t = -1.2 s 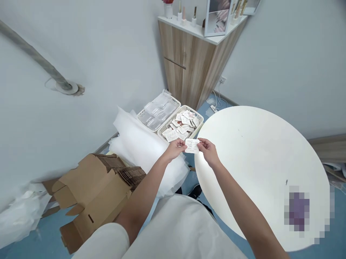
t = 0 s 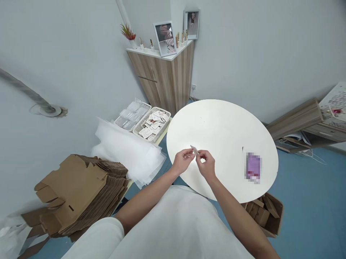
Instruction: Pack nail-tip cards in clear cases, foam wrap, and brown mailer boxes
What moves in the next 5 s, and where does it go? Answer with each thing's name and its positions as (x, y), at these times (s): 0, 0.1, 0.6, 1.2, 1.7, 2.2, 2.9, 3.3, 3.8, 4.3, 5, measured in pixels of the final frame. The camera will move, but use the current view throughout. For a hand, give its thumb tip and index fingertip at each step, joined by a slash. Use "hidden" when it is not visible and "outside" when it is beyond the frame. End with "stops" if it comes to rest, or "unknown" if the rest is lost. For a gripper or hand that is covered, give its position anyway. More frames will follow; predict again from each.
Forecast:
white card of pink nail tips: (194, 150) (196, 150) (206, 158) (213, 165) (205, 163) (182, 153) (180, 153) (180, 153) (179, 151) (177, 141) (177, 141)
left hand: (194, 155)/(193, 151) (198, 156)/(199, 155) (202, 155)/(204, 158) (210, 171)/(206, 152) (200, 169)/(203, 154) (177, 157)/(180, 149) (175, 158)/(177, 150) (173, 156)/(176, 150) (173, 156)/(176, 149) (172, 146)/(173, 140) (171, 149)/(171, 143)
right hand: (198, 156)/(199, 158) (197, 161)/(196, 159) (212, 164)/(214, 156) (215, 176)/(219, 160) (208, 173)/(211, 160) (184, 160)/(187, 150) (182, 162)/(188, 153) (181, 161)/(187, 154) (179, 157)/(185, 152) (177, 148)/(182, 142) (178, 153)/(183, 147)

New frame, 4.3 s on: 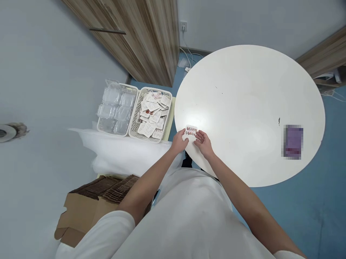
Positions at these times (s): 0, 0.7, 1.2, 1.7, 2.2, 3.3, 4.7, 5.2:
clear hinged plastic case: hidden hidden hidden hidden hidden (121, 118) (212, 179) (259, 169)
left hand: (186, 140)/(185, 130) (187, 145)/(184, 135) (190, 169)/(189, 160) (167, 187)/(162, 173) (138, 175)/(136, 160) unknown
right hand: (194, 142)/(198, 132) (199, 149)/(202, 138) (207, 163)/(204, 155) (176, 167)/(174, 159) (153, 156)/(153, 150) (127, 119)/(126, 112) (223, 187)/(226, 175) (260, 175)/(261, 166)

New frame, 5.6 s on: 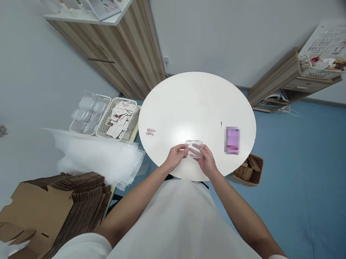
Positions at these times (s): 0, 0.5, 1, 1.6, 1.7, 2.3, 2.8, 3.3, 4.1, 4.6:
left hand: (188, 149)/(189, 147) (183, 147)/(183, 144) (184, 160)/(187, 139) (187, 163)/(189, 141) (189, 164)/(191, 142) (192, 159)/(192, 142) (187, 160)/(189, 153) (185, 157)/(185, 151) (184, 158)/(183, 149) (158, 147)/(159, 142)
right hand: (201, 148)/(199, 148) (197, 150)/(201, 145) (196, 152)/(199, 150) (195, 164)/(197, 148) (196, 165)/(198, 148) (206, 158)/(205, 146) (206, 143)/(200, 144) (197, 159)/(198, 150) (196, 159)/(198, 149) (183, 155)/(184, 146)

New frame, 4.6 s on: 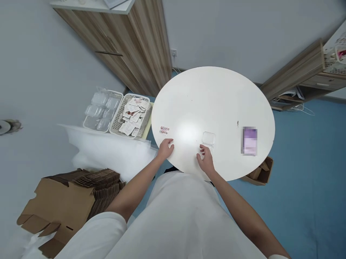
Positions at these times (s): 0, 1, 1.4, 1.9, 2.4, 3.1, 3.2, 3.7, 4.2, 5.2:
white card of pink nail tips: (164, 130) (164, 131) (167, 136) (184, 146) (204, 154) (207, 150) (207, 150) (206, 150) (208, 152) (214, 151)
clear hinged plastic case: (208, 142) (208, 142) (208, 142) (208, 142) (208, 142) (208, 145) (208, 145) (207, 146) (209, 147) (213, 150)
left hand: (173, 146)/(173, 141) (162, 135)/(164, 126) (165, 141)/(167, 130) (179, 150)/(182, 138) (197, 159)/(201, 147) (199, 155)/(202, 144) (199, 155)/(200, 145) (200, 152)/(200, 146) (203, 152)/(202, 147) (206, 151)/(204, 146)
right hand: (199, 155)/(200, 146) (169, 138)/(170, 128) (172, 143)/(175, 131) (188, 152)/(190, 139) (206, 161)/(208, 149) (210, 158)/(212, 145) (210, 157)/(213, 145) (213, 154)/(215, 144) (215, 155)/(217, 145) (223, 150)/(220, 143)

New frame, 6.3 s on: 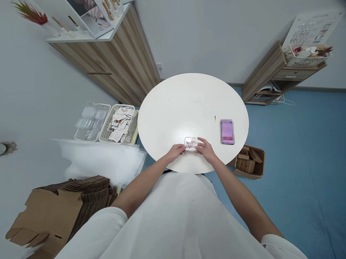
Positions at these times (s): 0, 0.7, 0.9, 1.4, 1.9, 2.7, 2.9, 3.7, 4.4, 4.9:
white card of pink nail tips: (191, 145) (191, 144) (190, 145) (179, 144) (153, 136) (147, 128) stops
clear hinged plastic case: (191, 144) (191, 144) (190, 144) (179, 144) (152, 135) (147, 128) stops
left hand: (187, 147)/(188, 149) (186, 149)/(185, 144) (186, 149)/(183, 141) (175, 151)/(173, 141) (151, 141)/(149, 134) (146, 137)/(145, 129) (146, 137)/(144, 128) (144, 144)/(139, 136) (140, 172)/(138, 167) (125, 172)/(122, 167)
right hand: (196, 147)/(198, 138) (196, 148)/(197, 138) (195, 150)/(196, 138) (184, 151)/(185, 138) (157, 141)/(159, 129) (152, 135)/(155, 125) (151, 135)/(155, 125) (155, 144)/(158, 131) (155, 150)/(154, 146) (126, 162)/(125, 155)

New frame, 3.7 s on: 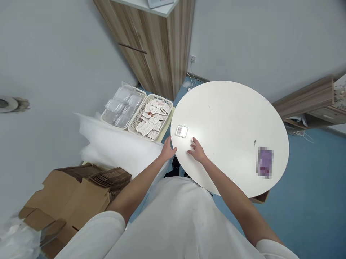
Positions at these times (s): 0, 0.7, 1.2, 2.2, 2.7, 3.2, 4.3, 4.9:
white foam wrap sheet: (120, 145) (120, 145) (120, 145) (124, 146) (121, 146) (124, 145) (213, 149) (213, 145)
left hand: (176, 148)/(171, 136) (168, 177)/(164, 169) (152, 172)/(146, 165) (143, 158)/(145, 155) (137, 160)/(141, 159) (151, 166)/(148, 158) (205, 156)/(200, 146) (205, 158)/(202, 148)
right hand: (188, 151)/(193, 137) (189, 160)/(187, 154) (155, 162)/(153, 153) (140, 149)/(144, 151) (136, 157)/(139, 156) (141, 146)/(138, 140) (235, 169)/(237, 165) (229, 170)/(231, 162)

